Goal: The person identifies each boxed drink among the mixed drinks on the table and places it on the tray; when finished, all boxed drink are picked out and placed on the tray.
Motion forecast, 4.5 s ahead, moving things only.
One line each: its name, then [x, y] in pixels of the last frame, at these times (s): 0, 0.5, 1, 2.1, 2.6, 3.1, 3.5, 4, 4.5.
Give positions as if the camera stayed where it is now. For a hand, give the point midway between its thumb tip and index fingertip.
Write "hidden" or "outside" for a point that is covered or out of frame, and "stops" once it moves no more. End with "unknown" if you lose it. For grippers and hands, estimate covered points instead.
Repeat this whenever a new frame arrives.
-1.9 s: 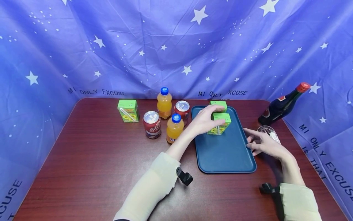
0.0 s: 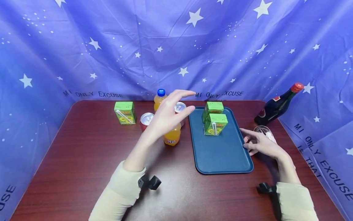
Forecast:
left hand: [197, 101] [170, 100] [150, 102] [126, 99] [123, 100] [124, 103] [125, 106] stops

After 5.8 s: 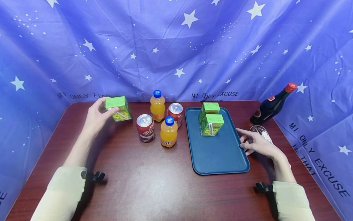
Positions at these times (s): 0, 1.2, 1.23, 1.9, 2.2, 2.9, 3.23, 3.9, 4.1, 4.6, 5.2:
green juice box with straw: [119, 109] [120, 97] [120, 97] [131, 93] [140, 93] [168, 96] [181, 100] [203, 113] [206, 115] [211, 122] [215, 131]
left hand: [117, 103] [117, 94] [118, 94] [128, 92] [138, 92] [168, 94] [182, 99] [204, 111] [208, 113] [213, 117] [218, 125]

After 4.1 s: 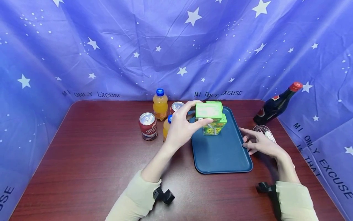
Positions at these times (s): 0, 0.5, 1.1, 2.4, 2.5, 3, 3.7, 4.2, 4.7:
green juice box with straw: [209, 114] [213, 121] [218, 130] [218, 136] stops
left hand: [210, 112] [215, 116] [220, 124] [222, 132] stops

